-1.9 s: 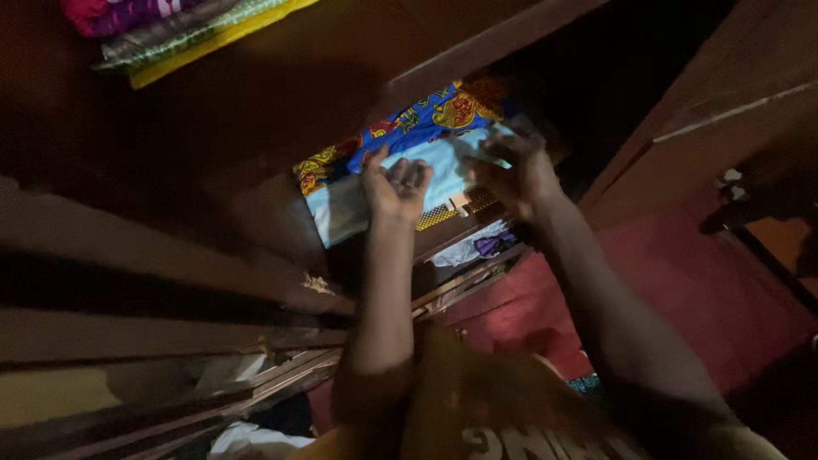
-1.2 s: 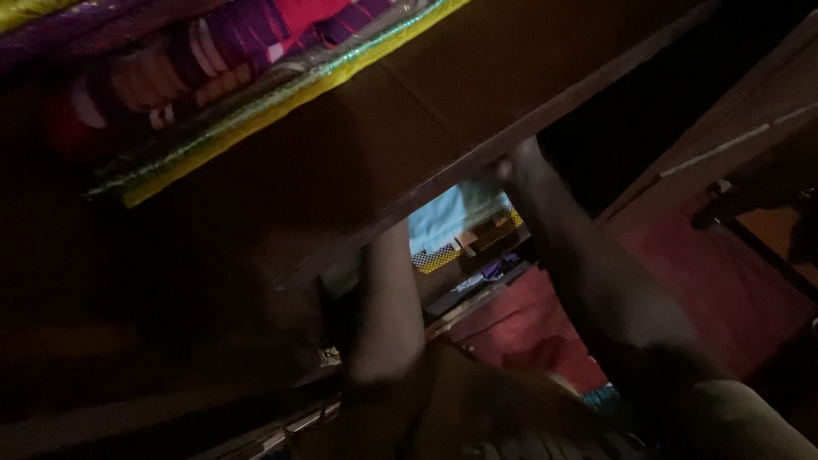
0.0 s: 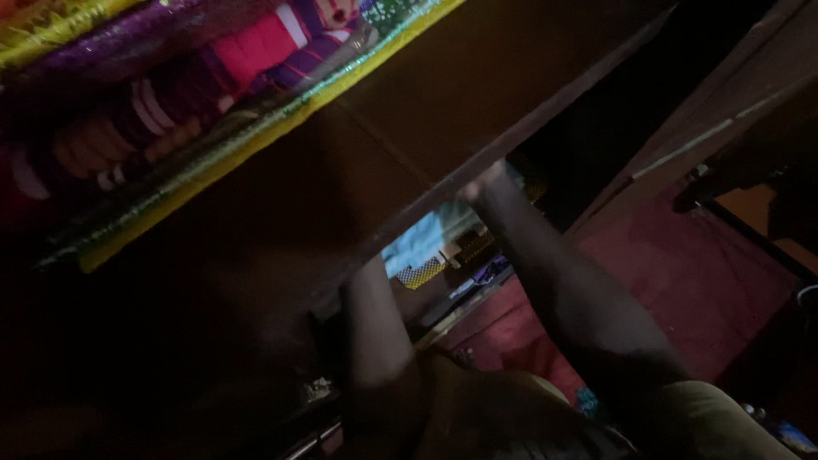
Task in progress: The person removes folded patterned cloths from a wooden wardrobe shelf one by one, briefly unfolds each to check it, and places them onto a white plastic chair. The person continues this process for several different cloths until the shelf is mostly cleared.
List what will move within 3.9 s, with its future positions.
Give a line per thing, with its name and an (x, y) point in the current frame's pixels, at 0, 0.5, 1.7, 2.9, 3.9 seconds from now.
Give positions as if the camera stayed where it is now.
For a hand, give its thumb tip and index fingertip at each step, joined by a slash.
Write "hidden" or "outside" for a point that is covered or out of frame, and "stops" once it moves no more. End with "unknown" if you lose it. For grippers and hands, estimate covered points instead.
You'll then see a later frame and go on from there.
blue butterfly-print cloth: hidden (471, 263) outside outside outside
left hand: (337, 172)/(356, 156) (335, 292)/(356, 249) outside outside outside
right hand: (472, 106)/(435, 113) (571, 241)/(515, 220) outside outside outside

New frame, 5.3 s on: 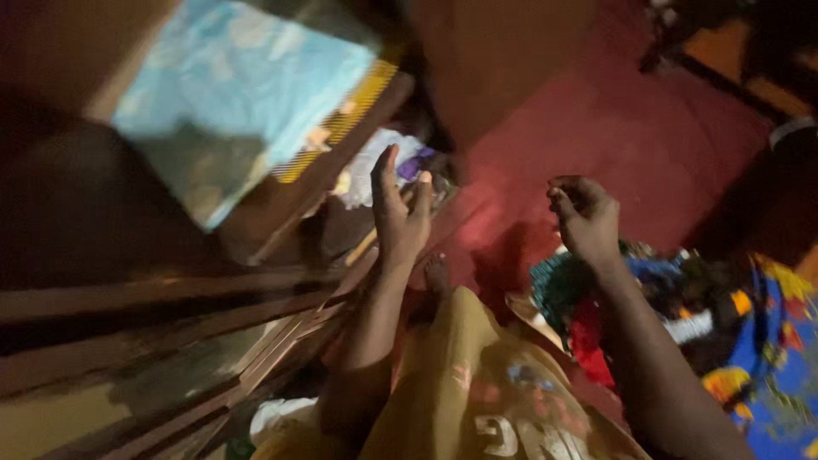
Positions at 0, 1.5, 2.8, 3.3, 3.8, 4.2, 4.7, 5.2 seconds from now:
folded light blue floral and yellow patterned cloths: (249, 105) (255, 79) (379, 157) (739, 349) outside outside outside outside
left hand: (423, 181)/(393, 153) (212, 120)/(232, 100) (287, 201)/(313, 165) (573, 287)/(590, 255) outside outside outside/(816, 375) (803, 390)/(808, 369)
right hand: (556, 194)/(550, 185) (295, 54)/(296, 73) (484, 177)/(474, 158) (780, 371)/(771, 321) outside outside outside/(739, 440) (735, 440)/(693, 397)

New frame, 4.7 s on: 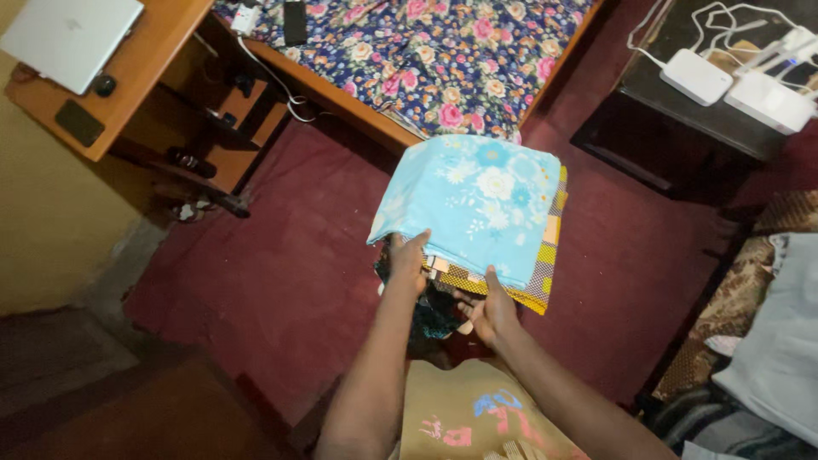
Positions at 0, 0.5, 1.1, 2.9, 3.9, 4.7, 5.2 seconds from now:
folded light blue floral and yellow patterned cloths: (476, 211) (468, 216) (427, 231) (427, 231) (427, 231) hidden hidden
left hand: (426, 233)/(409, 223) (419, 238)/(407, 226) (331, 296)/(322, 295) outside outside outside outside
right hand: (490, 267)/(471, 270) (463, 289)/(437, 311) (402, 277)/(388, 299) unknown

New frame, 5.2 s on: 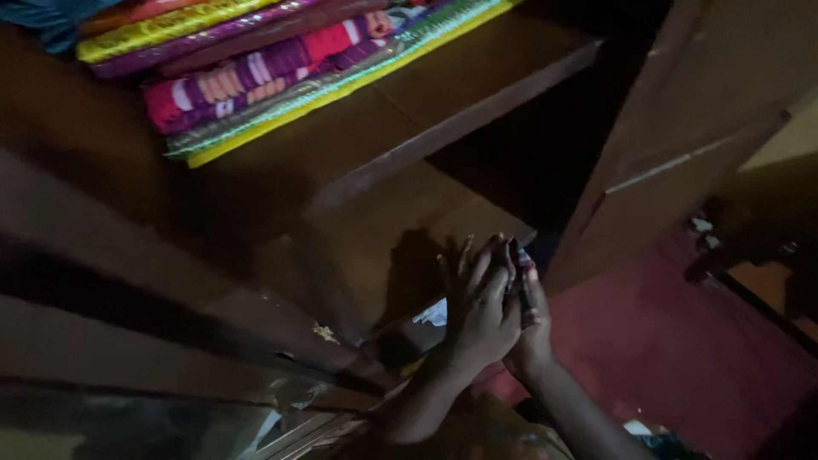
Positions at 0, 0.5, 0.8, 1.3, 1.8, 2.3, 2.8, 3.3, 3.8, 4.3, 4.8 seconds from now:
small plaid rag: (516, 266) (483, 261) (458, 235) (435, 191) (428, 202) (452, 183) (441, 204) (367, 237) (463, 197) (404, 237) (361, 215)
left hand: (516, 286)/(508, 253) (511, 284)/(488, 248) (450, 279)/(430, 253) (384, 318)/(377, 307) (390, 312)/(386, 303) (383, 321)/(381, 309) (377, 322)/(376, 313) (394, 313)/(396, 307) (375, 321)/(376, 316) (378, 319)/(393, 314) (378, 314)/(388, 313)
right hand: (533, 270)/(507, 252) (503, 255)/(476, 249) (454, 236)/(448, 204) (400, 206)/(408, 175) (396, 224)/(397, 190) (409, 198)/(410, 168) (406, 275)/(406, 242) (355, 266)/(349, 233) (434, 207)/(437, 184) (385, 262)/(372, 230) (345, 240)/(343, 213)

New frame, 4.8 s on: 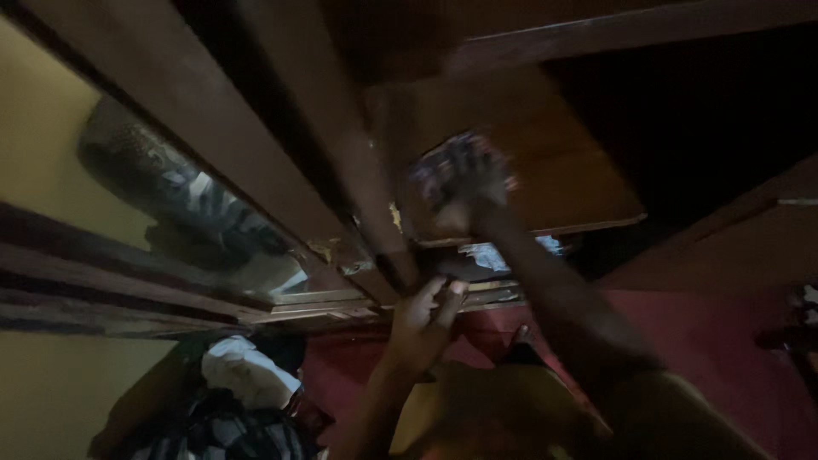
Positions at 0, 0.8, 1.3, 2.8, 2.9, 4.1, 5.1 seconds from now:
small plaid rag: (460, 172) (533, 158) (496, 143) hidden hidden (478, 163) (441, 241)
left hand: (458, 284)/(463, 286) (441, 359)/(439, 343) (465, 349)/(463, 324) (432, 381)/(434, 366) (432, 376)/(434, 357) (471, 360)/(470, 346) (472, 347)/(472, 339)
right hand: (435, 193)/(440, 163) (490, 148)/(504, 114) (454, 159)/(463, 128) (445, 126)/(455, 104) (444, 129)/(454, 107) (449, 174)/(458, 136) (437, 278)/(414, 242)

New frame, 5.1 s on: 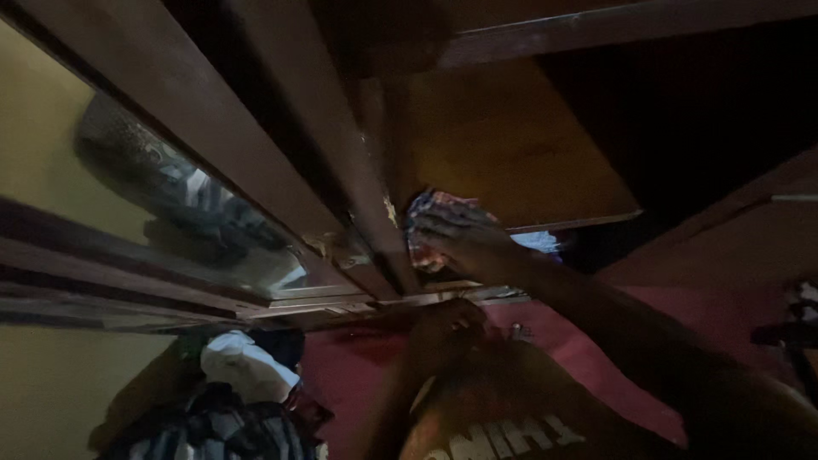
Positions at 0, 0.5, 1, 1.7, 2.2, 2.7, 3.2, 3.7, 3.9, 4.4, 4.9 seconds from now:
small plaid rag: (445, 227) (463, 217) (484, 209) (512, 204) (502, 193) (467, 197) (472, 201) (508, 201) (561, 207) (490, 205) (502, 166)
left hand: (479, 330)/(479, 323) (469, 328)/(471, 321) (459, 302)/(457, 303) (424, 281)/(438, 291) (390, 301)/(412, 300) (401, 295)/(423, 298) (487, 261)/(494, 265) (531, 222)/(512, 175) (497, 223)/(476, 180) (489, 216)/(466, 175) (480, 227)/(466, 198)
right hand: (443, 264)/(418, 229) (460, 250)/(449, 211) (515, 214)/(480, 200) (496, 238)/(483, 194) (484, 235)/(473, 187) (455, 238)/(443, 193) (472, 225)/(451, 195) (467, 233)/(471, 192) (516, 230)/(522, 195) (455, 251)/(453, 214) (459, 201)/(473, 170)

